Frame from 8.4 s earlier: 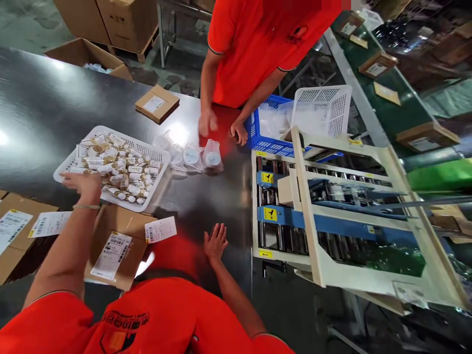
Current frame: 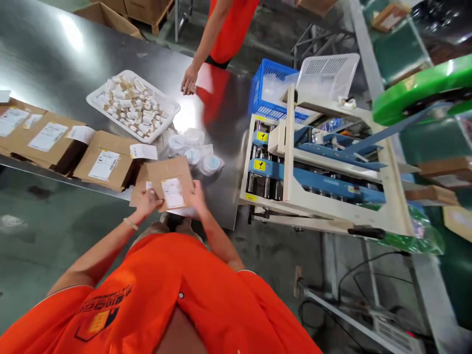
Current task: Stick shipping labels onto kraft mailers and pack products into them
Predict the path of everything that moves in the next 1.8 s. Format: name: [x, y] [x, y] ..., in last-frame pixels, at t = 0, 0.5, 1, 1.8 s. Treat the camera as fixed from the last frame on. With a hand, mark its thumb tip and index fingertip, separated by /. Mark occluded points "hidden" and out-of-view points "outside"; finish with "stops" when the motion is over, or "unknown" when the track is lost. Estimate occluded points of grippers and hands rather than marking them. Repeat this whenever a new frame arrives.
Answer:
small labeled kraft mailer: [170, 185] [218, 197] [232, 201] [226, 189]
left hand: [157, 198]/[153, 186] [204, 191]/[202, 195] [230, 192]/[226, 197] [216, 195]/[217, 196]
right hand: [189, 191]/[189, 184] [224, 200]/[221, 197] [221, 214]/[210, 207] [220, 188]/[221, 190]

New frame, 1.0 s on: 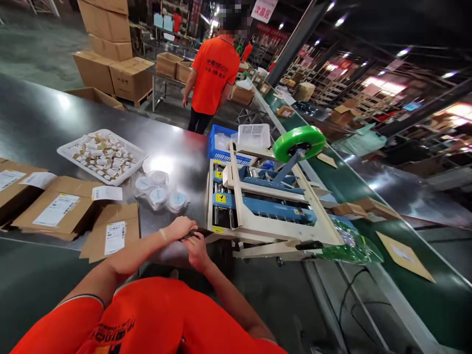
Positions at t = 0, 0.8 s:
small labeled kraft mailer: [196, 232] [189, 219]
left hand: [194, 223]/[191, 229] [181, 227]/[182, 229]
right hand: [188, 248]/[176, 243] [183, 219]/[184, 221]

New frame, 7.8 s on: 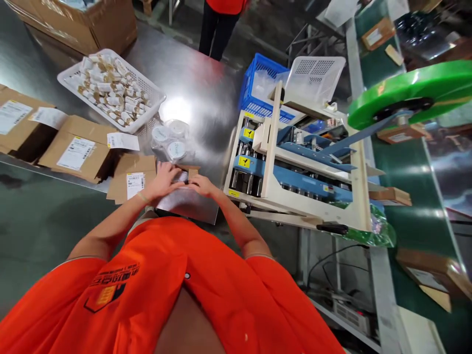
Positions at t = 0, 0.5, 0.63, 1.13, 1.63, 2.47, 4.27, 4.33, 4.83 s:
small labeled kraft mailer: [184, 177] [178, 176] [179, 177] [223, 150] [252, 137] hidden hidden hidden hidden
small labeled kraft mailer: [133, 179] [133, 179] [133, 179] [133, 179] [133, 179] [165, 172] [199, 182] [199, 180] [180, 175]
right hand: [187, 184]/[184, 185] [188, 177]/[187, 165] [188, 180]/[184, 168] [204, 192]/[205, 189] [203, 198]/[205, 193] [184, 175]/[182, 170] [190, 192]/[201, 176] [191, 191]/[201, 176] [190, 165]/[192, 169]

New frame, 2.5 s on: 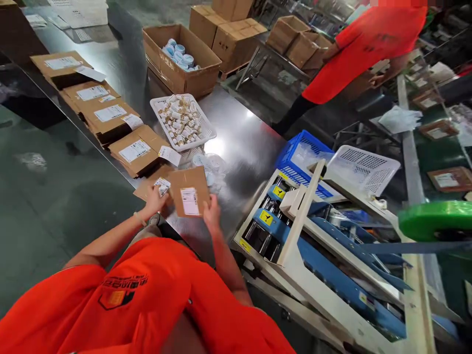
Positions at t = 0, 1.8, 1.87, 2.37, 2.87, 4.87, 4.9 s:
small labeled kraft mailer: [190, 192] [216, 215] [216, 213] [202, 201] [200, 201] [207, 204] [207, 203]
bagged round white jar: [215, 184] [215, 184] [215, 184] [215, 184] [203, 180] hidden hidden
left hand: [171, 189]/[168, 180] [217, 220]/[221, 206] [217, 218]/[221, 201] [195, 210]/[198, 190] [189, 209]/[201, 192] [205, 216]/[202, 214] [205, 215]/[203, 213]
right hand: [204, 202]/[203, 197] [202, 220]/[219, 210] [203, 220]/[218, 210] [212, 196]/[213, 200] [210, 171]/[212, 174] [204, 210]/[206, 209] [203, 209]/[204, 208]

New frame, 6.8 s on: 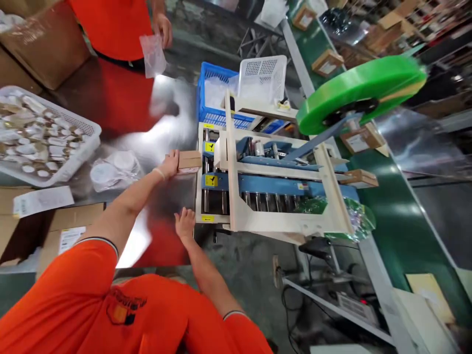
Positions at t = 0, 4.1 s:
small labeled kraft mailer: [70, 231] [142, 213]
bagged round white jar: [125, 163] [133, 178]
left hand: [183, 170]/[178, 153] [133, 228]/[134, 203]
right hand: [177, 214]/[182, 210] [136, 166]/[141, 161]

